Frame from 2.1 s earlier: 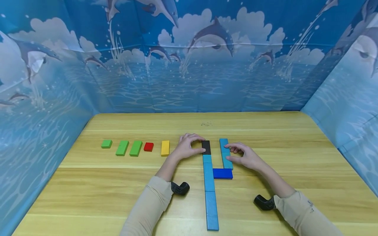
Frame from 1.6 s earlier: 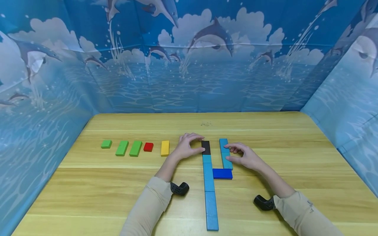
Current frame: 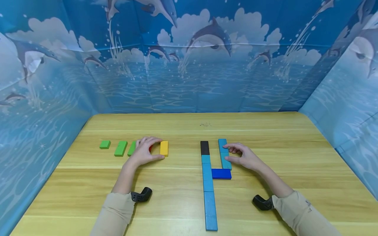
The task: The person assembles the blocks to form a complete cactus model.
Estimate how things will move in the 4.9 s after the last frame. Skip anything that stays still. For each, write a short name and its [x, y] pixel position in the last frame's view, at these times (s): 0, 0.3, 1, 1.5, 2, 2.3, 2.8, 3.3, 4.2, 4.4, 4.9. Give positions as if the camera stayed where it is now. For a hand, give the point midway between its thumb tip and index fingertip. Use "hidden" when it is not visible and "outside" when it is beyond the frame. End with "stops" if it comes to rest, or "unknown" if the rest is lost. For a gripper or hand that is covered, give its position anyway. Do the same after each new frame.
yellow rectangular block: [164, 148] [165, 147] [189, 132] [200, 131] [203, 132] stops
left hand: [169, 149] [171, 147] [195, 132] [205, 131] [208, 131] [208, 129] [208, 131] [208, 132] [208, 132] [207, 131] [187, 130]

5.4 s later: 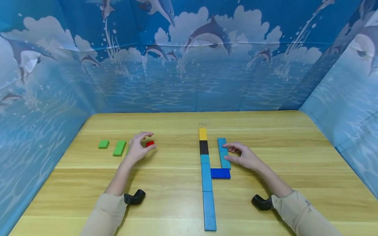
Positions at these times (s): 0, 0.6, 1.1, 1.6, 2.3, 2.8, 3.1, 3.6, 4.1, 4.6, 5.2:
small red square block: [150, 144] [151, 145] [152, 144] [171, 130] [190, 125] [198, 124] [198, 125] [200, 125] stops
left hand: [161, 140] [157, 145] [158, 144] [177, 131] [196, 125] [204, 124] [203, 124] [207, 126] stops

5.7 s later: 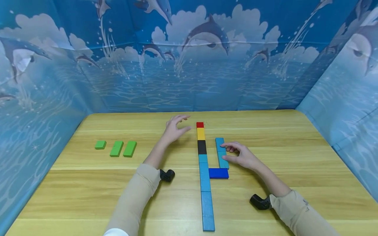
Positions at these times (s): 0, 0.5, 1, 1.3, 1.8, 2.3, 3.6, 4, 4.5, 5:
green rectangular block: [130, 149] [130, 149] [130, 149] [130, 149] [132, 150] [137, 149] [158, 145] [180, 151] [189, 155] [190, 155]
left hand: [196, 121] [163, 133] [135, 143] [132, 145] [135, 146] [140, 148] [160, 146] [182, 152] [191, 155] [192, 156]

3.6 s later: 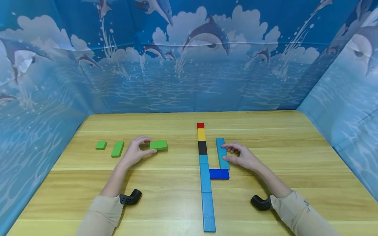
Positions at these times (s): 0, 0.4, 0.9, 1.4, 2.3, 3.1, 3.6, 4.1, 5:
green rectangular block: [158, 145] [180, 152] [189, 155] stops
green rectangular block: [118, 149] [118, 149] [118, 149] [118, 149] [118, 149] [118, 149] [118, 149] [119, 149] [155, 138]
left hand: [161, 146] [182, 152] [191, 155] [192, 156] [178, 148] [127, 146] [123, 149] [123, 149] [160, 138]

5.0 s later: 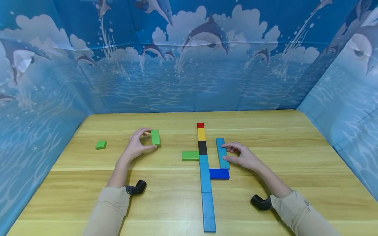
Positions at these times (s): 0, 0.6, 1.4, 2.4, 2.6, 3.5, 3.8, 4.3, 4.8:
green rectangular block: [155, 138] [181, 141] [182, 143] stops
left hand: [160, 139] [185, 141] [186, 142] [187, 142] [187, 142] [132, 135] [108, 140] [105, 144] [105, 145]

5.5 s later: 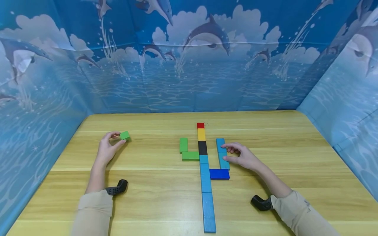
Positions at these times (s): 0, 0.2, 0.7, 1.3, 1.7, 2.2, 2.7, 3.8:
small green square block: [125, 136] [141, 132] [172, 131] [182, 133] stops
left hand: [129, 136] [145, 133] [176, 131] [186, 133] [186, 133] [188, 136] stops

